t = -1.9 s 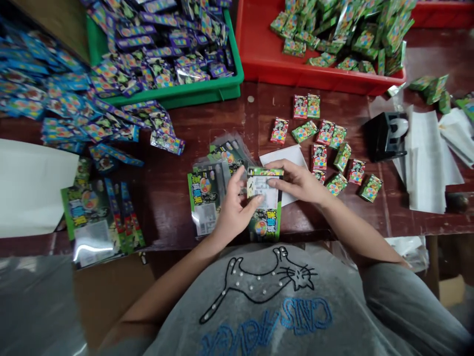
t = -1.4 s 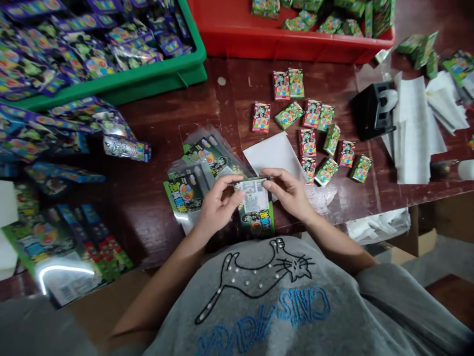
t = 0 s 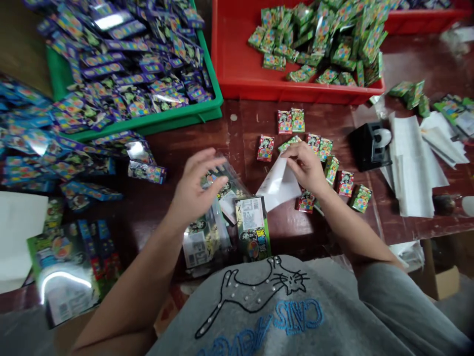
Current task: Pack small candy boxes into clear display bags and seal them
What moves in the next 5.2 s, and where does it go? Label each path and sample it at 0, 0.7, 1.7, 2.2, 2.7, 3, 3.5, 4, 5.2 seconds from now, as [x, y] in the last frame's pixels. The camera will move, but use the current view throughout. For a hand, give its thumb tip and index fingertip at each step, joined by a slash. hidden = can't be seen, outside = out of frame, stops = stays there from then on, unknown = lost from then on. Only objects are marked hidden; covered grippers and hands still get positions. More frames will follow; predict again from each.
white sticker sheet: [278, 185] [269, 167] [283, 183] [288, 199] [284, 190] [287, 187] stops
left hand: [229, 180]/[230, 164] [263, 152]/[253, 147] [273, 164]/[269, 165] [275, 172]/[271, 176] [269, 170]/[265, 172] [272, 168]/[270, 170] [271, 169]/[267, 175] [261, 190]/[254, 172] [247, 212]/[245, 207]
right hand: [284, 158]/[280, 159] [286, 161]/[286, 147] [304, 166]/[301, 164] [298, 174]/[304, 182] [313, 160]/[311, 177] [310, 164]/[310, 166] [305, 162]/[309, 132] [292, 168]/[312, 123] [251, 210]/[242, 169]

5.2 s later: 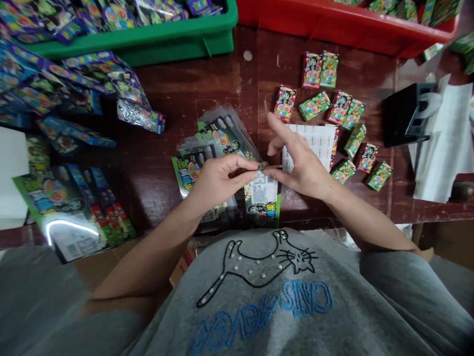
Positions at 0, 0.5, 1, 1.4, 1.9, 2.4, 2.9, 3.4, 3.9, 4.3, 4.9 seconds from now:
clear display bag with green-black card: [262, 198] [245, 175] [256, 192] [252, 204] [246, 209] [246, 211] [243, 217] [29, 225] [29, 219] stops
clear display bag with green-black card: [192, 174] [192, 174] [192, 174] [192, 174] [192, 174] [192, 174] [192, 174] [192, 174] [203, 185] [202, 181] [198, 201]
left hand: [260, 174]/[256, 169] [225, 160]/[215, 134] [245, 196]/[237, 181] [244, 196]/[238, 175] [230, 185]/[230, 182] [235, 190]/[233, 187] [232, 197]/[231, 195] [44, 228]/outside [205, 200]/[165, 177] [184, 196]/[182, 178] [201, 220]/[200, 196]
right hand: [265, 172]/[260, 119] [298, 167]/[324, 114] [285, 167]/[311, 119] [270, 184]/[292, 148] [253, 184]/[271, 136] [256, 182]/[264, 137] [238, 194]/[237, 187] outside [188, 161]/[174, 156] [190, 173]/[182, 149] [193, 206]/[210, 194]

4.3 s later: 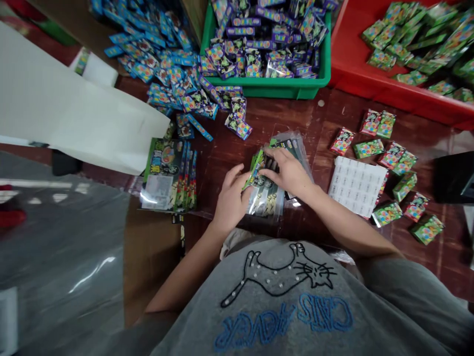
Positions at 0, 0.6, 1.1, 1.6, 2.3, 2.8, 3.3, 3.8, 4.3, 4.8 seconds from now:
clear display bag with green-black card: [261, 182] [261, 194] [253, 197] [242, 172] [225, 166] [225, 166] [225, 166] [231, 175] [268, 207] [280, 212]
blue candy box: [200, 128] [200, 128] [200, 128] [200, 128] [204, 110] [297, 195] [299, 207] [308, 210] [303, 222] hidden
purple candy box: [238, 127] [238, 127] [238, 127] [238, 127] [248, 120] [322, 208] [318, 217] [329, 225] [322, 235] [321, 230]
left hand: [249, 188]/[252, 174] [266, 208]/[267, 190] [255, 201]/[260, 193] [240, 179]/[237, 171] [208, 115]/[217, 113] [304, 202]/[310, 180] [295, 222]/[315, 189] [238, 187]/[252, 169] [273, 226]/[292, 199] [288, 230]/[309, 206]
right hand: [259, 172]/[260, 153] [270, 194]/[280, 190] [255, 186]/[255, 183] [254, 178]/[263, 181] [254, 126]/[254, 107] [314, 224]/[331, 190] [304, 230]/[312, 190] [306, 235]/[339, 201] [303, 244]/[313, 213] [322, 249]/[326, 214]

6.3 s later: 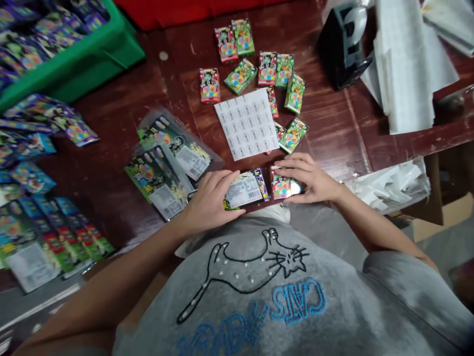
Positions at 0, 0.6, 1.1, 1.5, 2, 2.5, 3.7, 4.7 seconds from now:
clear display bag with green-black card: [233, 193] [232, 195] [235, 191] [239, 191] [241, 187] [224, 163] [206, 180] [230, 175]
red candy box: [282, 184] [272, 191] [267, 184] [266, 187] hidden hidden hidden hidden
green candy box: [298, 185] [287, 190] [283, 182] [278, 188] [271, 181] [223, 130] hidden hidden
left hand: [242, 208]/[241, 172] [239, 210]/[241, 173] [241, 209]/[244, 173] [244, 207]/[246, 172] [246, 203]/[247, 167] [239, 181]/[195, 135] [183, 148]/[184, 150] [227, 141]/[222, 143]
right hand: [289, 204]/[279, 169] [279, 206]/[261, 182] [272, 200]/[256, 175] [272, 208]/[257, 169] [276, 204]/[262, 163] [240, 164]/[229, 119] [190, 142]/[202, 145] [233, 101]/[238, 107]

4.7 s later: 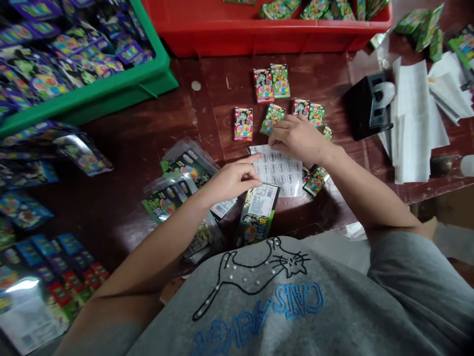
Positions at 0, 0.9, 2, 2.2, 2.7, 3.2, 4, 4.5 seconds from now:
clear display bag with green-black card: [258, 213] [248, 224] [238, 245] [239, 250] [237, 251] [239, 254] [167, 290] outside
left hand: [261, 184]/[256, 185] [250, 204]/[241, 197] [231, 236]/[218, 214] [222, 229]/[218, 224] [225, 226]/[222, 222] [230, 237]/[225, 229] unknown
right hand: [270, 145]/[271, 148] [256, 196]/[244, 166] [251, 223]/[268, 178] [251, 225]/[259, 181] [243, 225]/[249, 172] [251, 237]/[241, 194] [137, 257]/[144, 249] outside

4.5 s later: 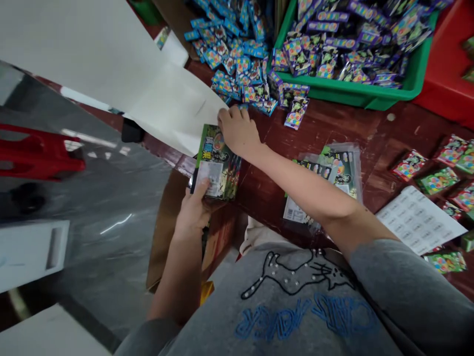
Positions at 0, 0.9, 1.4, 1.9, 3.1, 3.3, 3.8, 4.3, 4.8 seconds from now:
clear display bag with green-black card: [300, 203] [301, 191] [308, 197] [327, 208] [325, 137] [325, 137] [325, 137] [325, 149] [284, 211]
blue candy box: [241, 117] [241, 117] [241, 117] [241, 117] [264, 113] [288, 128] [337, 218] stops
purple candy box: [296, 112] [296, 112] [296, 112] [296, 112] [293, 117] [343, 138] [353, 236] [355, 229] [347, 227]
right hand: [220, 123]/[221, 120] [309, 174]/[308, 161] [325, 186]/[326, 174] [359, 198]/[346, 199] [291, 125]/[301, 88] [339, 142]/[351, 121] [366, 245]/[375, 232] [344, 248]/[357, 203] [338, 248]/[347, 204]

